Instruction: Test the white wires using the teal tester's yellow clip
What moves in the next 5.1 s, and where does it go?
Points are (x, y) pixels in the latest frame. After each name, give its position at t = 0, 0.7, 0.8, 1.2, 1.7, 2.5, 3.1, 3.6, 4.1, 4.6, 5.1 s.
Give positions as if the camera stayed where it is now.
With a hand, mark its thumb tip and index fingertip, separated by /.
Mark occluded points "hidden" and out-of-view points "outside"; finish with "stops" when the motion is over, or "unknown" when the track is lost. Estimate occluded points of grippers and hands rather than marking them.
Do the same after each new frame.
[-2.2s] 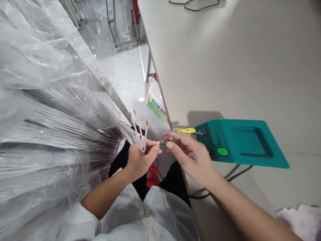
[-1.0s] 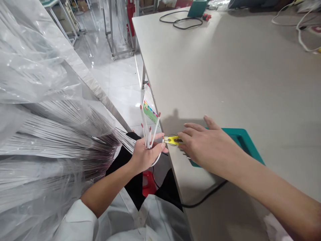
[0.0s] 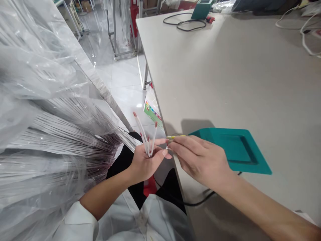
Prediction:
bunch of white wires with red tips: (148, 143) (149, 139) (150, 137) (152, 136) (154, 135) (141, 139) (142, 148) (137, 149) (153, 151) (141, 144) (140, 144)
left hand: (167, 149)/(169, 141) (167, 145)/(166, 136) (168, 142)/(166, 135) (169, 141)/(166, 133) (171, 142)/(167, 134) (160, 146)/(158, 146) (162, 156)/(158, 159) (156, 158)/(155, 156) (170, 166)/(164, 168) (153, 142)/(158, 145) (160, 149)/(157, 151)
right hand: (177, 147)/(170, 147) (186, 144)/(182, 135) (188, 142)/(183, 138) (185, 138)/(188, 142) (184, 141)/(185, 139) (174, 149)/(167, 144) (161, 157)/(160, 154) (176, 151)/(169, 148) (160, 153)/(159, 159) (154, 158)/(155, 165) (164, 150)/(160, 149)

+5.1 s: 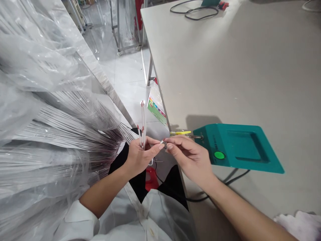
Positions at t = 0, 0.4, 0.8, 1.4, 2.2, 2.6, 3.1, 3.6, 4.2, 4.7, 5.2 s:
bunch of white wires with red tips: (142, 139) (149, 141) (148, 142) (146, 142) (146, 143) (145, 143) (141, 141) (148, 145) (147, 144) (147, 140) (154, 134)
left hand: (163, 145)/(160, 146) (163, 148)/(161, 150) (164, 148)/(163, 152) (164, 150)/(163, 152) (163, 149)/(164, 150) (163, 147)/(163, 149) (159, 143)/(158, 144) (166, 150)/(165, 153) (164, 148)/(163, 153) (164, 146)/(163, 140) (175, 140)/(172, 129)
right hand: (168, 145)/(164, 144) (165, 146)/(166, 148) (169, 143)/(167, 147) (166, 149)/(165, 149) (166, 147)/(165, 146) (167, 146)/(163, 146) (173, 147)/(168, 144) (168, 148)/(164, 150) (169, 147)/(165, 147) (182, 144)/(179, 138) (189, 136)/(190, 138)

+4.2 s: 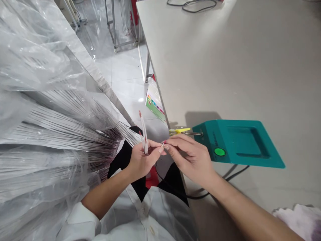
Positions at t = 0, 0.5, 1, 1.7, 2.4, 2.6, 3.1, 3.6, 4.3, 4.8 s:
bunch of white wires with red tips: (145, 143) (146, 139) (153, 133) (156, 132) (144, 136) (140, 137) (144, 143) (157, 153) (132, 139) (132, 140)
left hand: (163, 147)/(163, 152) (164, 145)/(162, 138) (174, 138)/(171, 127) (172, 137)/(171, 127) (164, 139)/(160, 140) (160, 141)/(158, 144) (162, 151)/(160, 152) (171, 160)/(170, 170) (142, 133)/(151, 136) (152, 140)/(151, 141)
right hand: (169, 145)/(164, 145) (182, 142)/(179, 136) (189, 134)/(189, 136) (187, 137)/(183, 129) (182, 136)/(178, 121) (162, 148)/(159, 139) (163, 156)/(161, 157) (164, 146)/(161, 146) (156, 151)/(157, 156) (148, 188)/(145, 186)

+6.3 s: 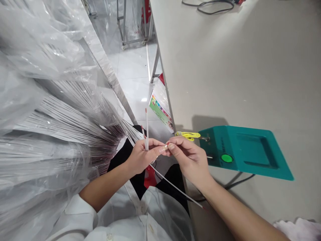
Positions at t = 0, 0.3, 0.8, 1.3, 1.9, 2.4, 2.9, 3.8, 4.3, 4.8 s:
bunch of white wires with red tips: (146, 143) (144, 142) (146, 141) (148, 143) (152, 145) (152, 145) (152, 137) (161, 132) (163, 132) (155, 134)
left hand: (167, 147)/(166, 149) (165, 146)/(164, 150) (165, 148)/(166, 152) (166, 145)/(168, 152) (164, 145)/(165, 150) (168, 149)/(169, 154) (171, 142)/(170, 135) (179, 137)/(177, 129) (177, 138)/(177, 129) (173, 137)/(170, 130)
right hand: (168, 144)/(167, 147) (173, 144)/(170, 136) (169, 148)/(165, 147) (170, 145)/(166, 145) (173, 150)/(166, 148) (172, 146)/(167, 148) (197, 140)/(198, 131) (206, 135)/(200, 143) (190, 139)/(187, 125) (188, 144)/(185, 130)

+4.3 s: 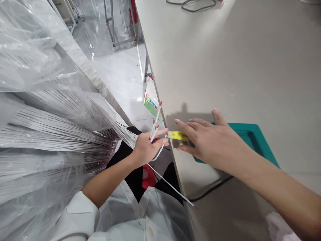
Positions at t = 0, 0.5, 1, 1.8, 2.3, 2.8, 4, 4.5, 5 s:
bunch of white wires with red tips: (153, 134) (145, 137) (141, 147) (160, 194) (145, 167) (147, 169) (141, 159) (144, 162) (142, 163)
left hand: (167, 139)/(167, 130) (162, 139)/(159, 132) (163, 153)/(159, 157) (161, 199)/(159, 203) (159, 174)/(160, 177) (159, 174)/(168, 176) (164, 162)/(161, 158) (170, 165)/(163, 164) (169, 165)/(163, 162)
right hand: (180, 139)/(176, 125) (176, 145)/(173, 131) (162, 152)/(159, 151) (206, 148)/(195, 148) (193, 149)/(188, 144) (169, 165)/(164, 161) (170, 163)/(164, 162) (169, 159)/(166, 164) (175, 157)/(169, 155)

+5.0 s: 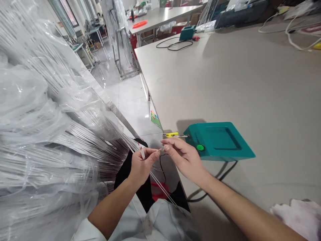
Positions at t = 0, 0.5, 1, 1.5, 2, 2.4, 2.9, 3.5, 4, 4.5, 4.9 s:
bunch of white wires with red tips: (143, 153) (145, 155) (143, 153) (144, 157) (141, 153) (146, 158) (141, 155) (150, 158) (144, 155) (148, 159) (146, 156)
left hand: (161, 153)/(159, 154) (162, 154)/(162, 159) (161, 152)/(159, 156) (162, 155)/(162, 158) (156, 150)/(156, 154) (161, 157)/(161, 161) (155, 152)/(156, 155) (161, 155)/(162, 162) (156, 152)/(158, 156) (160, 156)/(162, 161) (160, 154)/(161, 159)
right hand: (164, 146)/(161, 146) (162, 152)/(163, 158) (158, 148)/(159, 154) (161, 150)/(159, 153) (165, 157)/(158, 156) (164, 150)/(162, 154) (164, 154)/(161, 156) (165, 153)/(165, 156) (167, 149)/(163, 146) (160, 155)/(159, 157) (162, 152)/(160, 155)

